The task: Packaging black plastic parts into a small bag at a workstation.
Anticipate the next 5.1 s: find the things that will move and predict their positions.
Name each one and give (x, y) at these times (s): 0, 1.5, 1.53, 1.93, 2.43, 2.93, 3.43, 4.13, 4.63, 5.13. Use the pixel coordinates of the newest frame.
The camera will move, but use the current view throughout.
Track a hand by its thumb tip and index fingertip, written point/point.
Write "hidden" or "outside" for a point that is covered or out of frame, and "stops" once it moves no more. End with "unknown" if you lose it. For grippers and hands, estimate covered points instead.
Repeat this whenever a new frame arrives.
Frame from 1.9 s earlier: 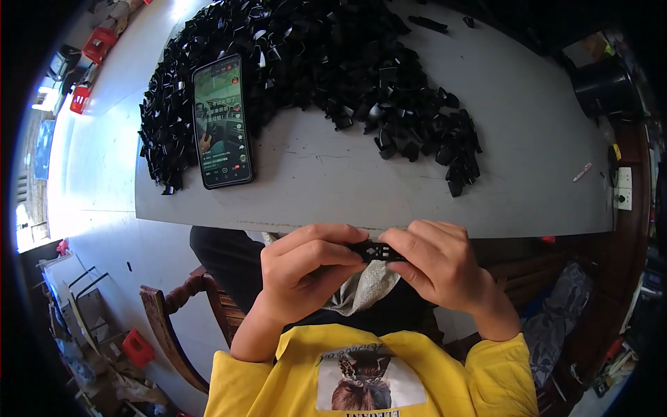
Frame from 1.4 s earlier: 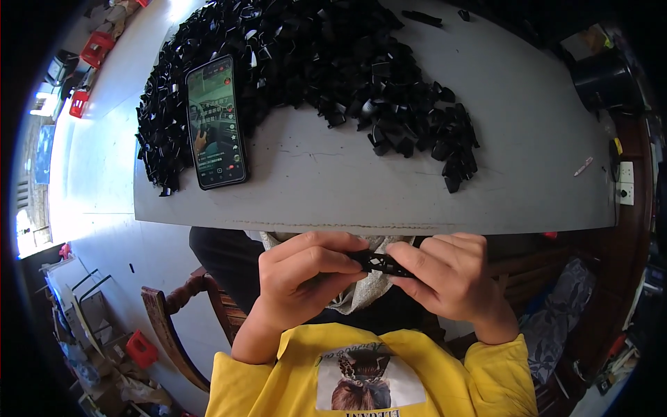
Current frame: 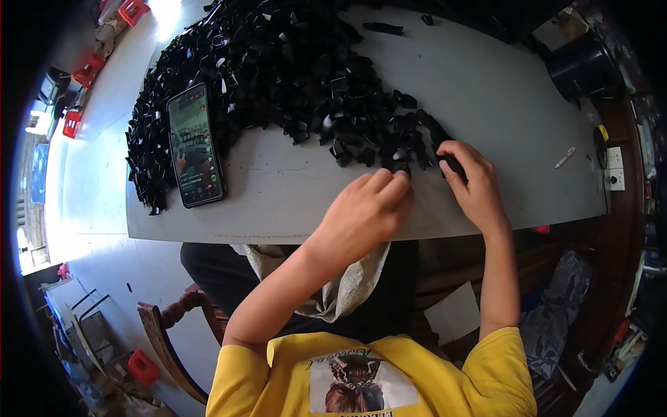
long black plastic clip: (455, 167) (375, 278) (374, 278) (421, 222) (463, 164) (481, 177) (396, 273) (356, 339) (436, 75) (412, 44)
long black plastic clip: (434, 127) (434, 127) (434, 127) (434, 127) (434, 127) (448, 159) (309, 260) hidden hidden hidden
long black plastic clip: (384, 28) (384, 28) (384, 28) (384, 28) (384, 28) (384, 28) (384, 28) (384, 28) (384, 28) (382, 74)
left hand: (389, 214)/(406, 194) (321, 270)/(317, 264) (321, 272)/(317, 266) (321, 301)/(368, 303) (382, 201)/(384, 184) (356, 232)/(353, 224) (311, 268)/(303, 262) (299, 316)/(349, 333) (300, 243)/(314, 235) (357, 172)/(360, 148)
right hand: (446, 162)/(442, 149) (378, 268)/(364, 244) (379, 269)/(364, 246) (353, 303)/(349, 299) (442, 170)/(453, 149) (456, 174)/(457, 171) (367, 261)/(358, 235) (343, 314)/(329, 305) (418, 81)/(420, 71) (416, 50)/(417, 39)

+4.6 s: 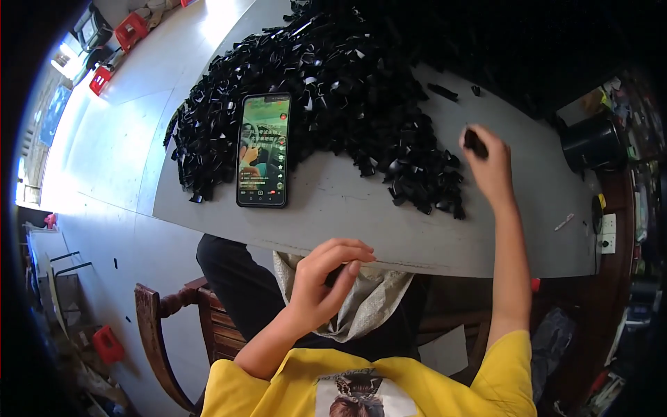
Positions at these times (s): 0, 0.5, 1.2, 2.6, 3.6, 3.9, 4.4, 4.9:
long black plastic clip: (476, 144) (457, 109) (452, 254) hidden hidden hidden hidden hidden
long black plastic clip: (443, 92) (440, 134) (425, 232) hidden hidden hidden hidden hidden
left hand: (354, 263)/(368, 258) (400, 212)/(409, 192) (373, 238)/(369, 229) (371, 242)/(385, 223) (371, 211)/(383, 198) (364, 207)/(376, 189) (426, 264)/(439, 247) (378, 221)/(384, 200)
right hand: (461, 146)/(465, 138) (459, 115)/(461, 105) (428, 244)/(432, 223) (342, 318)/(338, 279) (401, 88)/(397, 74) (451, 124)/(452, 111) (452, 181)/(459, 171) (452, 155)/(441, 142)

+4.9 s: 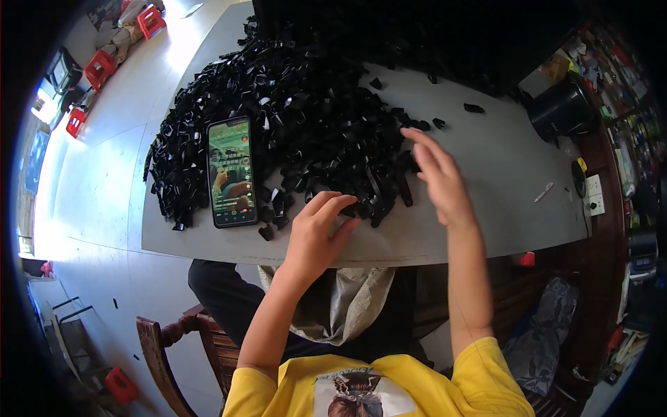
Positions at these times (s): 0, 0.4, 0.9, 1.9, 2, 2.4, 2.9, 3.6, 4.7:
long black plastic clip: hidden hidden (353, 272) (351, 293) (344, 303) hidden hidden hidden (394, 270)
long black plastic clip: hidden (385, 213) (385, 213) (385, 213) (385, 213) (385, 213) (392, 210) (328, 272) hidden
small black plastic cap: hidden (342, 249) (330, 274) (332, 296) hidden hidden hidden hidden hidden
small black plastic cap: (267, 232) (267, 232) (267, 232) (267, 232) (267, 232) (267, 232) (267, 230) (301, 275) hidden
left hand: (351, 222)/(353, 200) (345, 259)/(339, 239) (344, 284)/(332, 261) (347, 310)/(336, 281) (344, 326)/(344, 288) (336, 315)/(363, 310) (276, 237)/(269, 230) (304, 286)/(297, 279) (300, 247)/(293, 235)
right hand: (414, 146)/(402, 136) (429, 172)/(423, 158) (373, 263)/(374, 263) (364, 303)/(361, 281) (359, 312)/(354, 292) (340, 331)/(334, 322) (408, 182)/(387, 169) (352, 275)/(335, 255) (375, 259)/(377, 250)

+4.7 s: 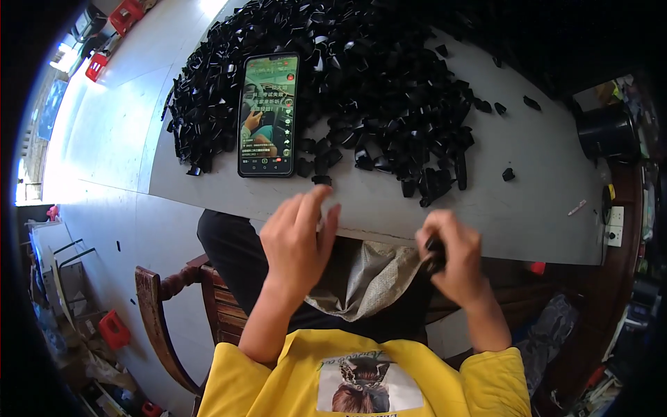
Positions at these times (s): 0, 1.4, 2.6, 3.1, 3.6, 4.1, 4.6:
long black plastic clip: (435, 255) (426, 295) (481, 197) (476, 229) (427, 281) (385, 329) (496, 156)
long black plastic clip: (461, 172) (461, 172) (467, 174) (471, 203) (408, 247) hidden hidden
small black plastic cap: hidden hidden hidden (387, 207) (387, 245) hidden hidden
left hand: (335, 212)/(330, 197) (362, 273)/(364, 266) (409, 202)/(410, 190) (381, 217)/(385, 206) (383, 259)/(386, 252) (389, 279)/(422, 298) (358, 194)/(367, 176)
right hand: (416, 239)/(422, 230) (406, 271)/(401, 248) (485, 187)/(470, 160) (471, 199)/(475, 186) (425, 262)/(427, 236) (390, 300)/(386, 296) (483, 156)/(476, 133)

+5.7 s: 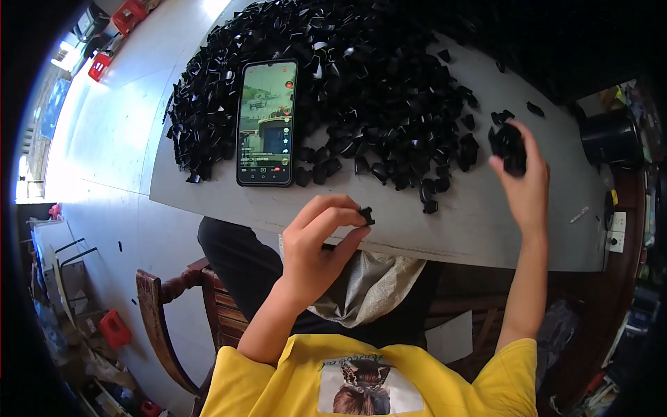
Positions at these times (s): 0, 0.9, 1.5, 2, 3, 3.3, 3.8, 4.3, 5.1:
long black plastic clip: (510, 149) (426, 290) (361, 361) hidden hidden hidden hidden hidden hidden
small black plastic cap: (366, 216) (374, 254) hidden hidden hidden hidden hidden hidden hidden
left hand: (362, 228)/(357, 219) (372, 272)/(374, 265) (363, 321)/(390, 333) (345, 274)/(357, 260) (426, 260)/(434, 248) (421, 260)/(431, 248) (427, 262)/(437, 246) (425, 256)/(433, 244) (425, 252)/(433, 244)
right hand: (493, 160)/(505, 135) (426, 268)/(413, 247) (364, 330)/(358, 329) (423, 264)/(433, 230) (469, 30)/(478, 12) (502, 52)/(507, 34) (520, 39)/(527, 42) (508, 29)/(510, 30) (549, 102)/(542, 92)

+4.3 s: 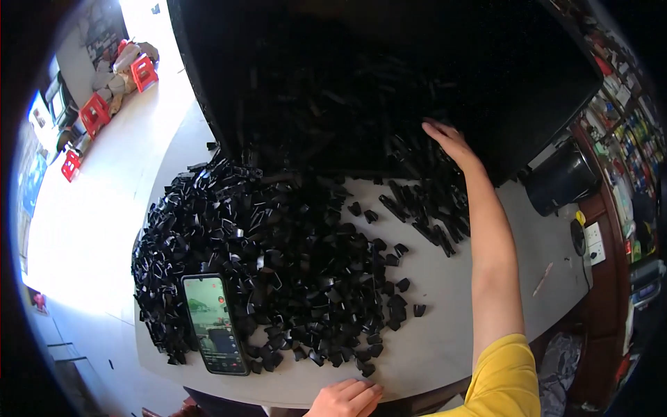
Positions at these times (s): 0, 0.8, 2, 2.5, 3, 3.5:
long black plastic clip: hidden hidden (431, 334) (427, 342) (422, 371) (406, 370)
left hand: (376, 396)/(380, 388) (379, 388)/(384, 381) (207, 354)/(204, 338) (357, 384)/(364, 374) (370, 380)/(373, 369) (373, 372)/(375, 363)
right hand: (426, 125)/(429, 120) (481, 192)/(472, 183) (477, 326)/(471, 312) (431, 345)/(433, 342) (419, 368)/(424, 361) (412, 369)/(410, 364)

